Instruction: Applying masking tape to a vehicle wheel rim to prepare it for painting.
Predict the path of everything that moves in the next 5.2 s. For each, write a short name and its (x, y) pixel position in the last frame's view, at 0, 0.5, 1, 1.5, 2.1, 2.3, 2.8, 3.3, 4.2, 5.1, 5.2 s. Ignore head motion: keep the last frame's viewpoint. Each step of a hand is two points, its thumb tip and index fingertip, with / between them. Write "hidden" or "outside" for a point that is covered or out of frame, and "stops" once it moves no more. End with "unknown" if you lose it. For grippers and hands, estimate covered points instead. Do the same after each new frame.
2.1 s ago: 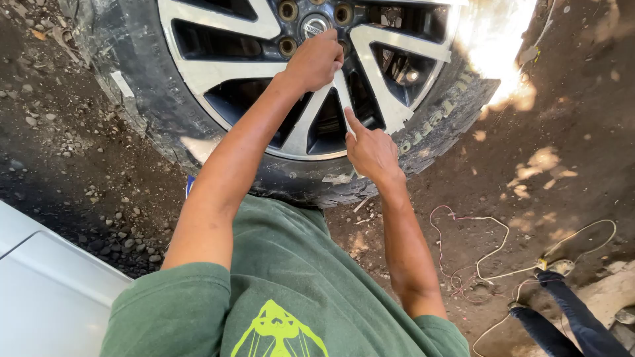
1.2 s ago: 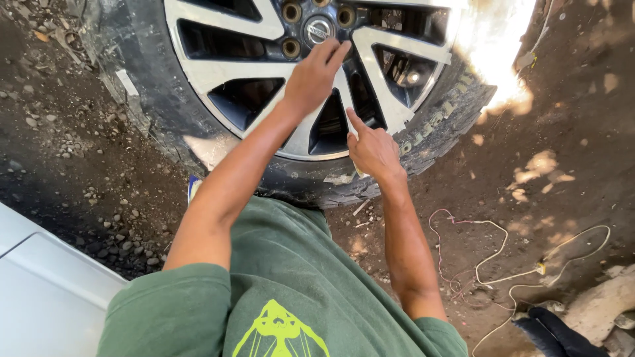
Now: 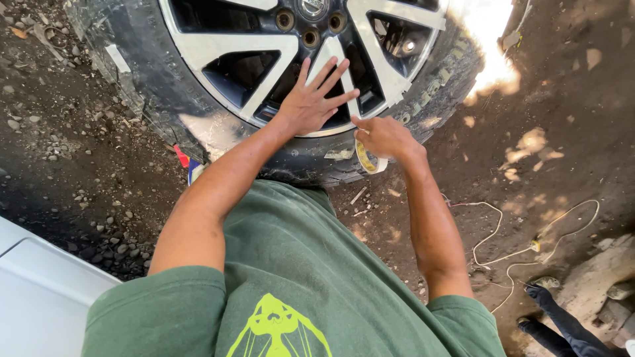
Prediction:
roll of masking tape: (370, 157) (376, 162) (376, 160) (369, 151) (361, 147) (361, 146) (335, 149) (363, 125) (310, 176) (374, 130) (360, 122)
left hand: (335, 112)/(358, 92) (336, 117)/(360, 101) (342, 119)/(359, 107) (342, 125)/(354, 101) (339, 129)/(353, 106) (340, 129)/(353, 107) (335, 131)/(354, 102) (365, 331)/(388, 317) (310, 159)/(312, 139) (343, 74)/(340, 71) (342, 65)/(340, 60)
right hand: (356, 134)/(353, 118) (364, 140)/(360, 128) (360, 139)/(356, 122) (353, 129)/(352, 114) (355, 121)/(356, 123) (351, 115)/(359, 122) (331, 104)/(332, 106) (354, 123)/(365, 107) (300, 195)/(317, 157) (371, 137)/(386, 111) (357, 125)/(369, 101)

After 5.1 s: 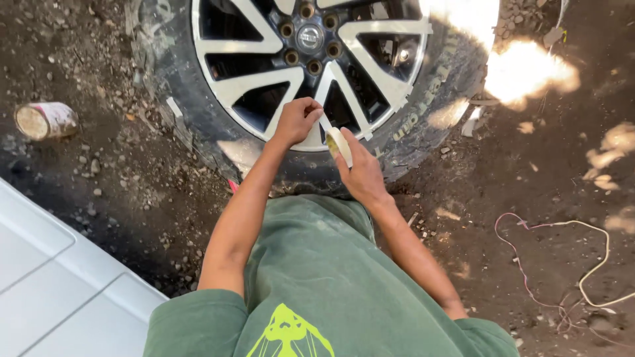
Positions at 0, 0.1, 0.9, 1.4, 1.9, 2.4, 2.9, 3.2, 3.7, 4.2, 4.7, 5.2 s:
roll of masking tape: (338, 147) (327, 143) (284, 118) (286, 119) (287, 120) (288, 120) (288, 118) (289, 115) (290, 95) (281, 142) (276, 143) (287, 143)
left hand: (320, 111)/(319, 109) (318, 104)/(318, 101) (316, 40)/(319, 40) (316, 39)/(318, 40) (316, 39)/(319, 41) (314, 37)/(314, 39) (302, 63)/(317, 44) (308, 60)/(324, 36) (295, 66)/(318, 47) (297, 60)/(320, 47) (296, 60)/(319, 41) (301, 71)/(322, 64)
right hand: (337, 153)/(345, 129) (324, 145)/(331, 124) (290, 95)/(302, 70) (288, 95)/(304, 69) (290, 95)/(304, 68) (291, 96)/(306, 68) (289, 94)/(304, 69) (287, 98)/(310, 73) (287, 101)/(312, 78) (286, 120)/(296, 104) (281, 121)/(293, 106) (288, 121)/(299, 109)

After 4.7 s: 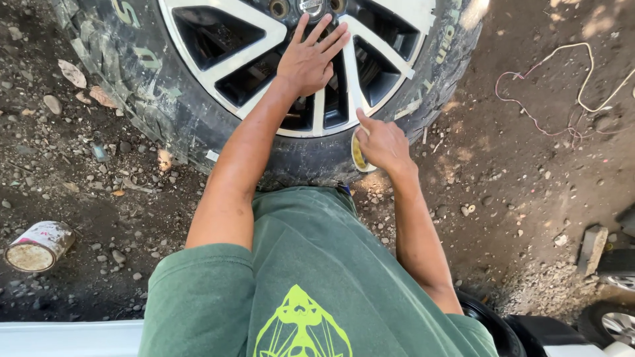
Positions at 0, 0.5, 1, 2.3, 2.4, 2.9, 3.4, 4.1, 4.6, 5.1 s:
roll of masking tape: (362, 153) (365, 147) (364, 149) (361, 154) (362, 155) (363, 159) (362, 168) (360, 156) (347, 159) (368, 119)
left hand: (330, 63)/(348, 32) (338, 71)/(358, 53) (338, 81)/(360, 66) (329, 85)/(336, 52) (332, 102)/(347, 78) (335, 127)/(358, 112) (337, 128)/(359, 116) (344, 143)/(356, 119) (338, 142)/(352, 121) (344, 129)/(354, 117)
right hand: (359, 129)/(359, 109) (358, 126)/(356, 108) (357, 128)/(355, 107) (354, 134)/(346, 120) (358, 134)/(348, 119) (358, 143)/(355, 127) (356, 149)/(351, 132) (355, 130)/(360, 132) (351, 119)/(351, 123) (366, 136)/(375, 118)

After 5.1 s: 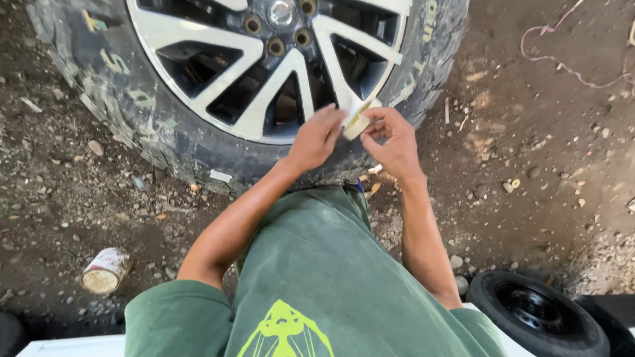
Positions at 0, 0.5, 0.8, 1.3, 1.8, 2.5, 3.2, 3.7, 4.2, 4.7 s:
roll of masking tape: (359, 120) (355, 159) (349, 140) (335, 90) (341, 122) (341, 124) (353, 143) (350, 139) (360, 151) (358, 147)
left hand: (340, 132)/(349, 119) (360, 139)/(358, 122) (346, 126)/(339, 117) (319, 36)/(312, 34) (316, 45)/(312, 43) (301, 41)/(300, 15) (312, 66)/(316, 33) (322, 111)/(334, 86) (323, 112)/(335, 92) (327, 116)/(337, 96)
right hand: (360, 137)/(365, 118) (360, 141)/(357, 119) (360, 137)/(369, 98) (337, 87)/(339, 67) (331, 95)/(323, 74) (330, 100)/(327, 73) (338, 122)/(337, 106) (335, 121)/(333, 103) (344, 134)/(340, 124) (341, 133)/(337, 124)

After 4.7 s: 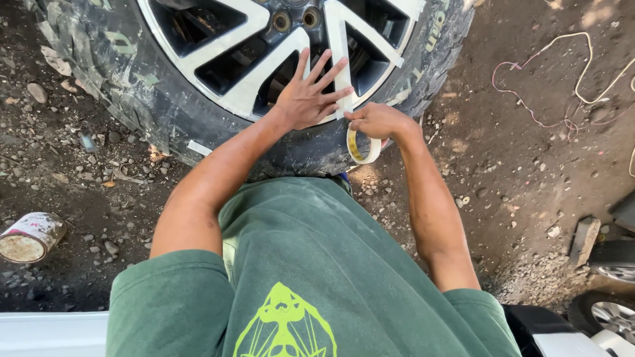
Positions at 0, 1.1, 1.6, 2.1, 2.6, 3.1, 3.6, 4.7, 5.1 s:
roll of masking tape: (363, 144) (356, 138) (346, 149) (397, 144) (404, 139) (411, 129) (408, 99) (391, 103) (392, 102)
left hand: (338, 108)/(352, 91) (331, 122)/(344, 105) (330, 124)/(339, 108) (334, 149)/(342, 125) (387, 133)/(383, 111) (394, 115)/(386, 112) (383, 94)/(380, 96) (347, 54)/(344, 54) (347, 55)/(345, 55)
right hand: (351, 127)/(346, 118) (344, 112)/(345, 111) (334, 109)/(340, 108) (393, 124)/(399, 116) (403, 132)/(408, 112) (409, 128)/(401, 100) (405, 106)/(405, 105) (374, 82)/(355, 66) (375, 80)/(355, 66)

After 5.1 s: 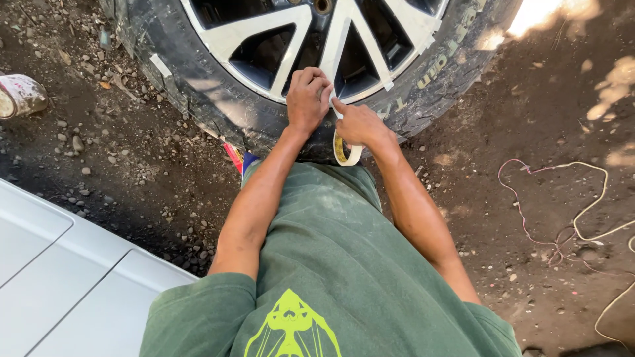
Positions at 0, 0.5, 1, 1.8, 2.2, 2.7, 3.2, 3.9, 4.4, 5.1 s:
roll of masking tape: (347, 148) (348, 148) (351, 151) (345, 158) (342, 161) (336, 158) (330, 160) (388, 153) (381, 155) (284, 89)
left hand: (330, 88)/(327, 87) (331, 87)/(327, 87) (333, 87)/(315, 76) (337, 112)/(314, 62) (334, 116)/(310, 62) (330, 119)/(310, 65) (328, 111)/(311, 56) (366, 126)/(363, 119) (363, 123)/(360, 110) (268, 73)/(273, 67)
right hand: (342, 122)/(335, 98) (342, 123)/(336, 98) (346, 128)/(340, 101) (336, 137)/(338, 121) (336, 133)/(337, 128) (331, 122)/(337, 132) (316, 131)/(322, 114) (376, 137)/(383, 108) (369, 139)/(365, 121) (292, 108)/(292, 110)

